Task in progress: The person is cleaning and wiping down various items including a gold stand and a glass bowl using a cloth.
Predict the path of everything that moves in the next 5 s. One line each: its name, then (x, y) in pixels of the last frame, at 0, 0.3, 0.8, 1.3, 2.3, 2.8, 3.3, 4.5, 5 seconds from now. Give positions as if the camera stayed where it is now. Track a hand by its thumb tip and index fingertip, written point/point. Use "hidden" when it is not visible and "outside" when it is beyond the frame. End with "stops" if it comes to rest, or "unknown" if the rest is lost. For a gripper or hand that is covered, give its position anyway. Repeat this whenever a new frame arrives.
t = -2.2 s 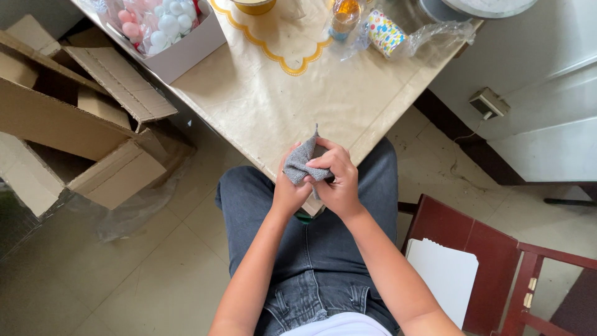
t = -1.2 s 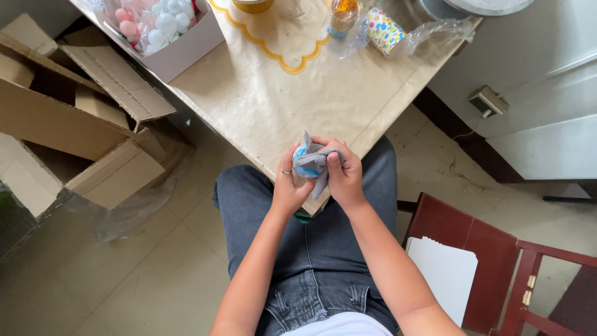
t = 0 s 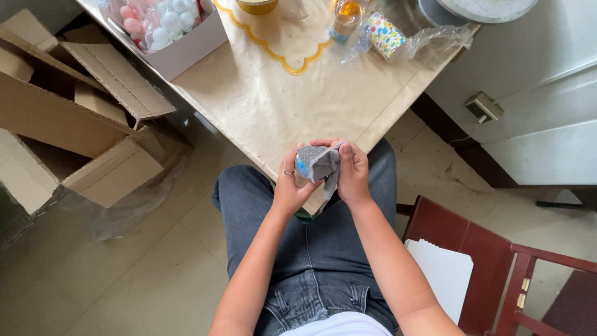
gray cloth: (322, 163) (322, 163) (322, 164) (321, 164) (303, 123) (298, 128) (303, 132) (309, 144) (308, 145)
small jar with blue lid: (304, 166) (304, 166) (304, 167) (303, 167) (299, 146) (298, 148) (298, 140) stops
left hand: (322, 181)/(299, 145) (322, 181)/(300, 145) (321, 182)/(299, 145) (320, 182)/(299, 145) (312, 148)/(299, 120) (308, 147)/(297, 121) (309, 152)/(294, 118) (317, 155)/(296, 122) (316, 154)/(296, 123)
right hand: (347, 144)/(328, 151) (347, 144)/(328, 151) (348, 145)/(329, 153) (348, 147)/(329, 154) (307, 137)/(306, 120) (307, 143)/(309, 111) (310, 145)/(308, 131) (302, 157)/(314, 142) (299, 158)/(314, 144)

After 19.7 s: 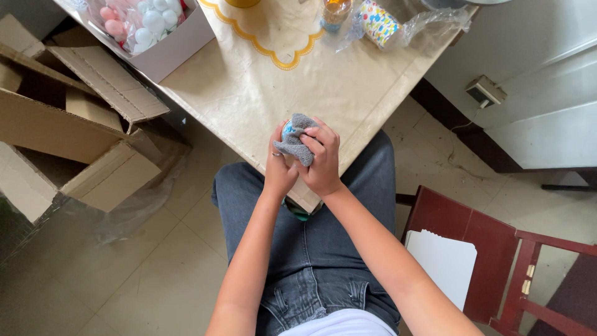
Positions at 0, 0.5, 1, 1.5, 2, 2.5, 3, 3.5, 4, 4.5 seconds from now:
gray cloth: (298, 139) (298, 139) (298, 141) (298, 138) (294, 132) (295, 130) (295, 131) (294, 131) (312, 140) (315, 150)
right hand: (293, 152)/(303, 137) (293, 151)/(303, 137) (292, 152)/(303, 138) (295, 150)/(304, 135) (295, 145)/(305, 123) (299, 148)/(308, 121) (300, 146)/(307, 121) (300, 146)/(307, 121) (305, 149)/(314, 126) (316, 153)/(324, 130)

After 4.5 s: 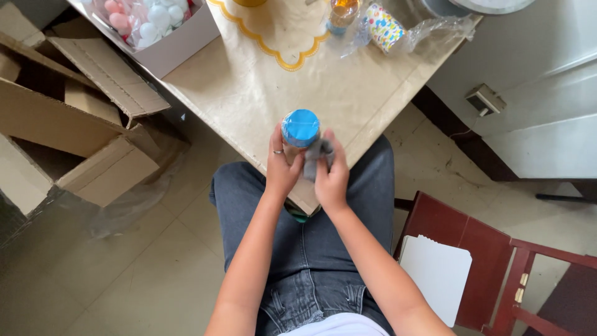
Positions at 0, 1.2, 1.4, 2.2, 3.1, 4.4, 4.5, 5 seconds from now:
gray cloth: (318, 154) (278, 141) (277, 140) (277, 133) (275, 141) (284, 135) (291, 144) (308, 134)
left hand: (301, 153)/(279, 122) (301, 156)/(287, 133) (298, 160)/(285, 133) (297, 156)/(285, 133) (299, 158)/(284, 131) (299, 156)/(284, 133) (298, 155)/(280, 130) (298, 155)/(275, 126)
right hand: (319, 157)/(328, 134) (293, 146)/(283, 140) (291, 145)/(283, 140) (283, 144)/(281, 112) (284, 144)/(287, 126) (304, 150)/(287, 133) (301, 150)/(290, 143) (313, 152)/(317, 125)

